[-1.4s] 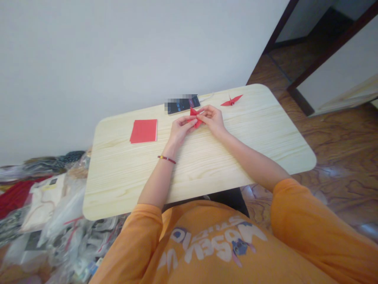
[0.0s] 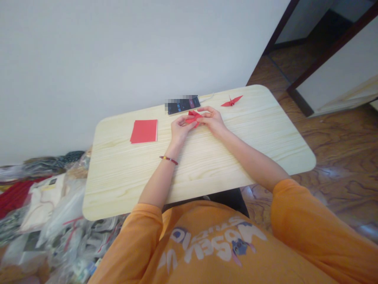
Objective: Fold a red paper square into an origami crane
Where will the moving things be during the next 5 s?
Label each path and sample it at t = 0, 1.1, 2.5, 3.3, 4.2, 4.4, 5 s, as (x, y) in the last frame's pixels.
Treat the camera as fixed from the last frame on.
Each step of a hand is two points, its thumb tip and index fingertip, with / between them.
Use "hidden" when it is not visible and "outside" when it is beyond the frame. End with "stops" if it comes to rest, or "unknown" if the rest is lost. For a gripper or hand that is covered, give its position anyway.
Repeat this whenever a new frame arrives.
left hand: (199, 122)/(194, 117) (199, 123)/(195, 117) (198, 122)/(185, 120) (191, 114)/(184, 118) (196, 120)/(183, 121) stops

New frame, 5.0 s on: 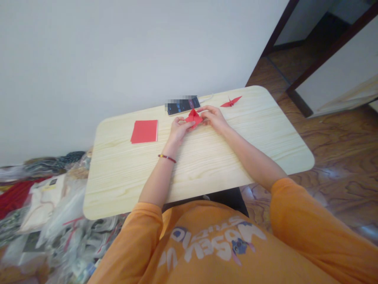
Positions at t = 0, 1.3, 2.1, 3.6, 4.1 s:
partly folded red origami paper: (194, 118) (197, 124) stops

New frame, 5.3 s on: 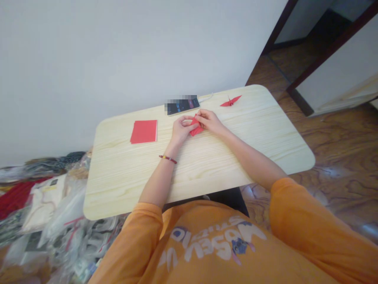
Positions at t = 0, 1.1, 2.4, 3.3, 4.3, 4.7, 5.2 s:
left hand: (201, 125)/(194, 119) (198, 122)/(191, 118) (194, 121)/(186, 118) (195, 123)/(189, 119) (197, 127)/(190, 121) (197, 126)/(190, 120) (197, 130)/(191, 122)
right hand: (193, 116)/(198, 119) (193, 118)/(199, 121) (193, 123)/(196, 123) (194, 120)/(196, 121) (196, 123)/(198, 124) (197, 128)/(198, 127) (197, 127)/(199, 126)

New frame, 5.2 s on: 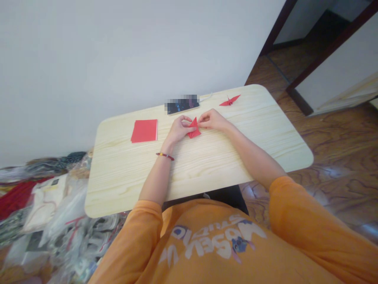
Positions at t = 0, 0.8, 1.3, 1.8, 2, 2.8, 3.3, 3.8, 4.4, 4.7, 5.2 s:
partly folded red origami paper: (194, 128) (194, 127) (192, 119) (193, 115) (194, 114) (194, 113) (195, 118) stops
left hand: (197, 129)/(191, 122) (197, 127)/(190, 120) (192, 119)/(188, 115) (193, 122)/(191, 112) (196, 121)/(191, 111) (189, 113)/(190, 111) (193, 118)/(190, 112) stops
right hand: (197, 126)/(198, 125) (197, 113)/(200, 116) (195, 122)/(195, 116) (196, 119)/(198, 114) (195, 118)/(199, 115) (195, 115)/(201, 114) (197, 111)/(196, 112) (194, 120)/(196, 115) (195, 118)/(196, 114) (194, 118)/(195, 114) (195, 116)/(194, 109)

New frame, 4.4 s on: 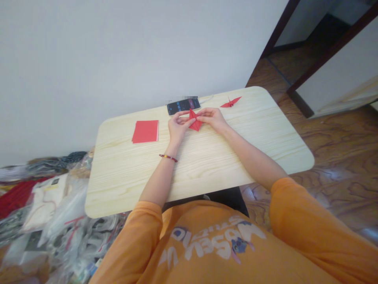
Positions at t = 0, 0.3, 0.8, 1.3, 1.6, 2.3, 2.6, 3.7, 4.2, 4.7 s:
left hand: (196, 118)/(190, 112) (196, 119)/(190, 114) (195, 119)/(191, 113) (193, 117)/(187, 112) (191, 116)/(181, 106) (194, 115)/(195, 114) stops

